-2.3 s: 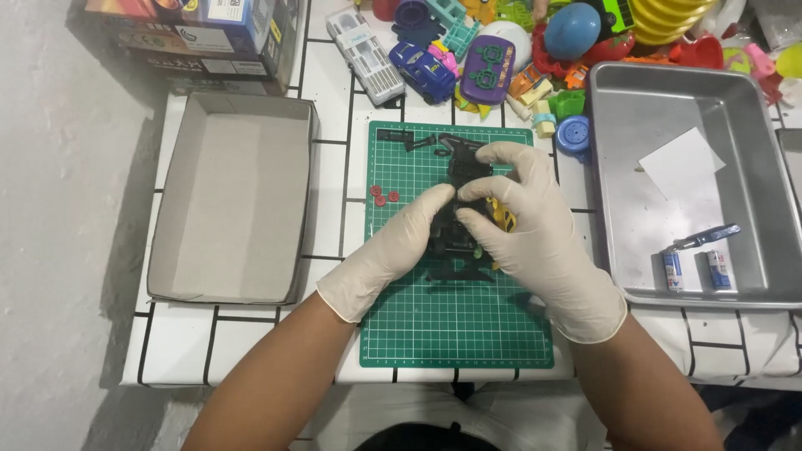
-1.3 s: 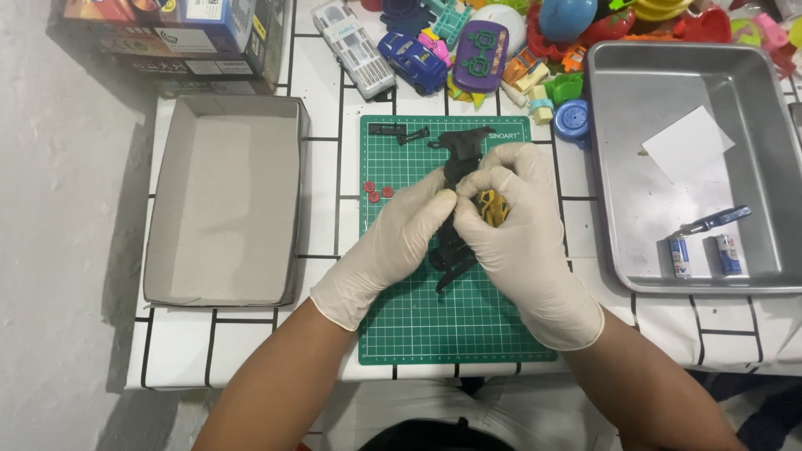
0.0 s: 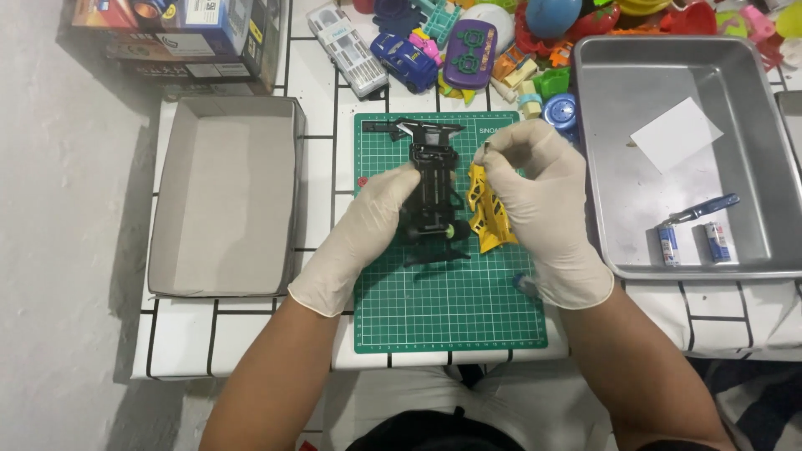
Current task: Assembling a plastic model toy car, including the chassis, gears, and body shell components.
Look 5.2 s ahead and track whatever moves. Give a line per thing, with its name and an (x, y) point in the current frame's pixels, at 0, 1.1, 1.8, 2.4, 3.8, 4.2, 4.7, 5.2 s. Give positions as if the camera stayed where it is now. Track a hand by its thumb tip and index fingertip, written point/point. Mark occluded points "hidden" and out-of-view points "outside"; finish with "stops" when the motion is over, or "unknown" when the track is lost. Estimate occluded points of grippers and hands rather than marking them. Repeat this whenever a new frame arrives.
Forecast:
black toy car chassis: (434, 190) (424, 287) (420, 282) (426, 263) (430, 265) stops
left hand: (436, 192)/(455, 170) (427, 225)/(419, 201) (428, 253)/(436, 203) (431, 267)/(411, 212) (421, 260)/(409, 220) (419, 260)/(412, 223) (385, 207)/(383, 168) (320, 186)/(301, 160)
right hand: (486, 154)/(490, 148) (436, 209)/(426, 207) (456, 198)/(455, 196) (435, 225)/(438, 227) (440, 240)/(423, 208) (440, 238)/(427, 204) (479, 153)/(470, 145) (453, 144)/(440, 119)

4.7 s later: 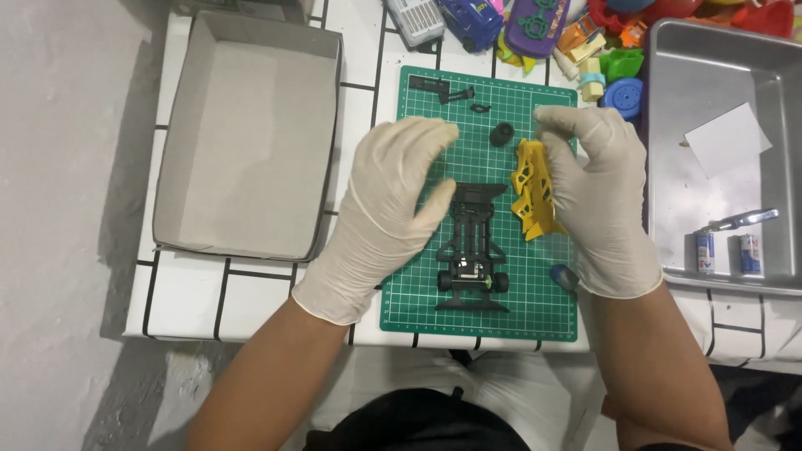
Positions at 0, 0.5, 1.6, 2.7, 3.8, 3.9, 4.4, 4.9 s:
flat black plastic cover plate: (429, 85) (429, 85) (482, 140) (475, 192) (471, 197) stops
left hand: (443, 175)/(455, 130) (386, 142)/(373, 107) (477, 177)/(475, 121) (478, 202)/(488, 179) (461, 208)/(466, 199) (462, 207)/(466, 198) (460, 207)/(463, 202) (457, 200)/(454, 212)
right hand: (547, 128)/(541, 117) (522, 114)/(516, 82) (491, 155)/(491, 159) (504, 189)/(500, 171) (488, 210)/(488, 195) (489, 209)/(487, 195) stops

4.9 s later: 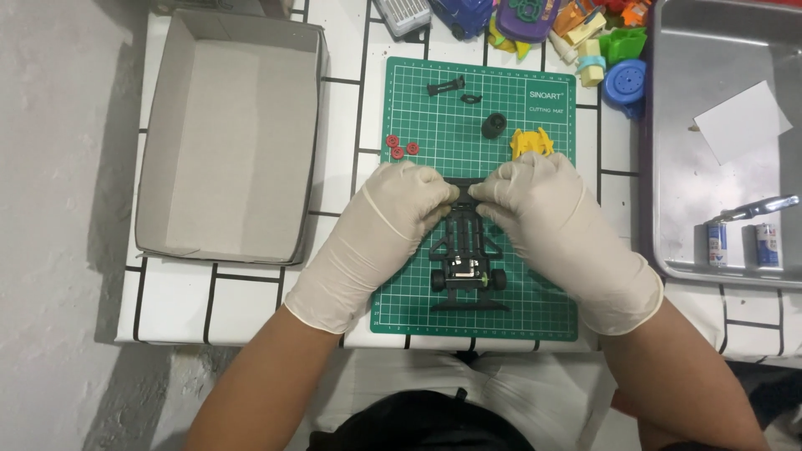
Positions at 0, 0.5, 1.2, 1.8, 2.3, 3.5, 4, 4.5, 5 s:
black toy car chassis: (466, 244) (465, 245) (492, 239) (518, 291) (529, 300) (497, 164) (491, 178) (487, 180) (482, 178)
flat black plastic cover plate: (464, 193) (463, 194) (497, 196) (533, 253) (540, 270) (513, 118) (506, 130) (503, 131) (497, 127)
left hand: (448, 198)/(445, 211) (446, 203)/(439, 212) (477, 212)/(473, 187) (508, 275)/(510, 271) (528, 299)/(525, 256) (486, 130)/(484, 120) (485, 141)/(483, 125) (482, 139)/(483, 125) (476, 134)/(479, 121)
right hand: (479, 206)/(474, 192) (479, 206)/(473, 194) (512, 211)/(524, 207) (531, 261)/(552, 233) (540, 273)/(570, 248) (521, 145)/(530, 114) (512, 158)/(520, 94) (508, 157)/(515, 96) (512, 157)/(513, 99)

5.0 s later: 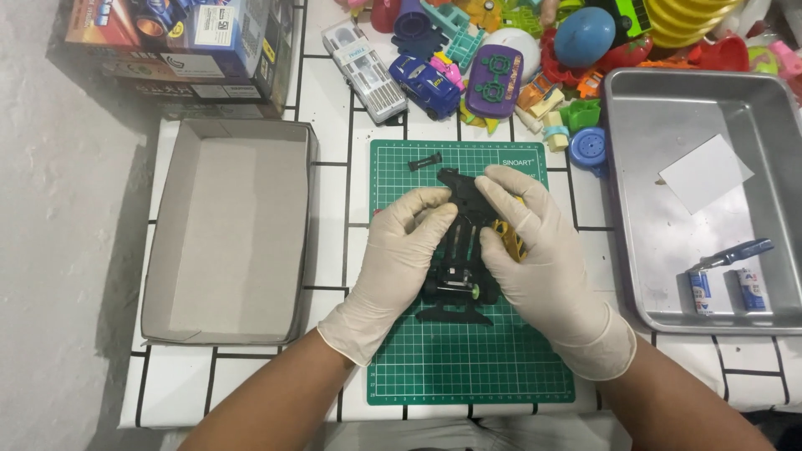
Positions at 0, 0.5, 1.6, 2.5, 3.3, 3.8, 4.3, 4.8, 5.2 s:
black toy car chassis: (461, 251) (463, 253) (459, 254) (453, 266) (442, 287) (443, 287) (443, 283) (443, 281) (447, 277)
flat black plastic cover plate: (471, 203) (474, 205) (466, 204) (459, 217) hidden hidden hidden hidden (455, 232)
left hand: (453, 210)/(456, 195) (460, 215)/(461, 204) (450, 206)/(449, 206) (412, 196)/(418, 198) (442, 228)/(449, 199) (457, 225)/(448, 199) (453, 222)/(449, 201) (448, 233)/(449, 196) (446, 212)/(448, 186)
right hand: (489, 229)/(480, 181) (483, 228)/(479, 184) (488, 225)/(475, 195) (478, 236)/(470, 206) (450, 296)/(449, 268) (449, 298)/(441, 263) (453, 287)/(442, 261) (477, 282)/(456, 282) (490, 236)/(463, 228)

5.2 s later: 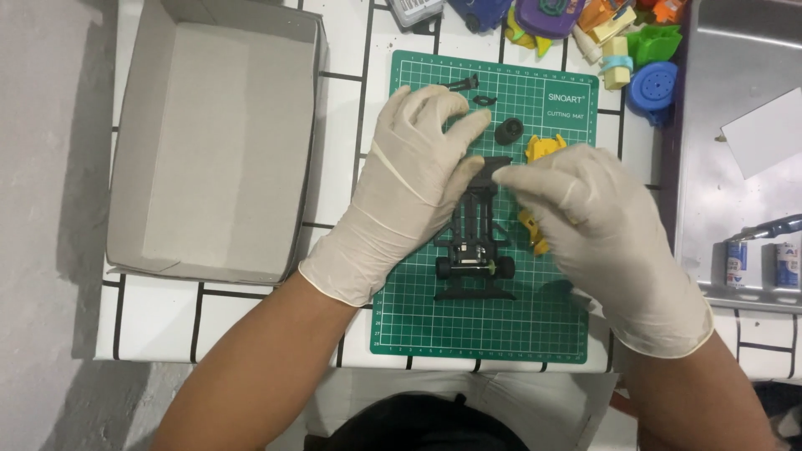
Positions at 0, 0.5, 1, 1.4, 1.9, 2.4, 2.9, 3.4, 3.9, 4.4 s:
flat black plastic cover plate: (485, 178) hidden hidden hidden hidden hidden hidden (491, 193) (480, 180) (483, 183)
left hand: (477, 153)/(485, 119) (517, 148)/(521, 120) (528, 157)/(538, 151) (516, 161)/(524, 175) (528, 171)/(539, 176) (524, 177)/(532, 175) (515, 163)/(516, 173) (505, 154)/(496, 160) (470, 185)/(466, 164) (466, 185)/(472, 172)
right hand: (527, 186)/(504, 173) (582, 135)/(587, 116) (533, 169)/(547, 141) (525, 176)/(531, 158) (528, 182)/(539, 168) (530, 176)/(549, 156) (518, 177)/(526, 162) (638, 233)/(647, 210) (572, 322)/(573, 303) (574, 318)/(567, 290)

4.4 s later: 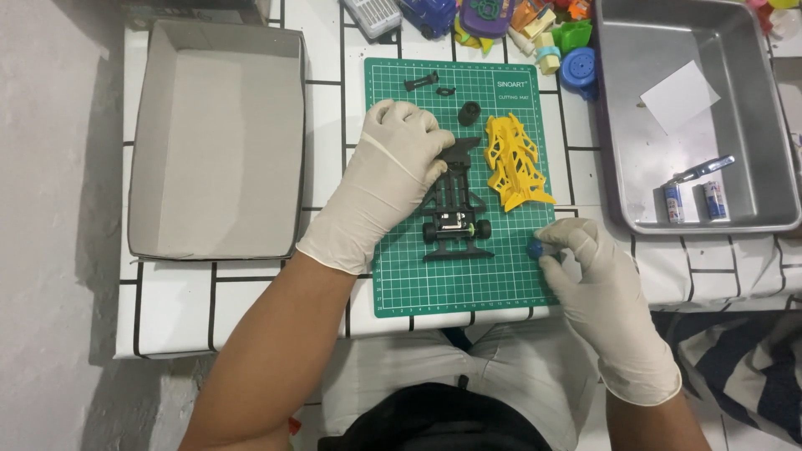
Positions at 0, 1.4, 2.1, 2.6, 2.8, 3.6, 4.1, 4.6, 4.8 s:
small silver motor with blue cap: (544, 249) (452, 218) (452, 220) (444, 220) (445, 220) (450, 219) stops
left hand: (440, 162)/(444, 150) (439, 197)/(450, 147) (428, 186)/(453, 145) (417, 194)/(447, 151) (413, 194)/(445, 155) (442, 198)/(451, 150) (423, 108)/(436, 70) (397, 92)/(405, 67) (403, 96)/(414, 78)
right hand: (550, 263)/(540, 238) (458, 224)/(454, 203) (457, 226)/(459, 213) (457, 219)/(453, 228) (453, 218)/(469, 232) (464, 222)/(465, 222) (513, 102)/(504, 89) (531, 68)/(524, 57) (513, 78)/(506, 66)

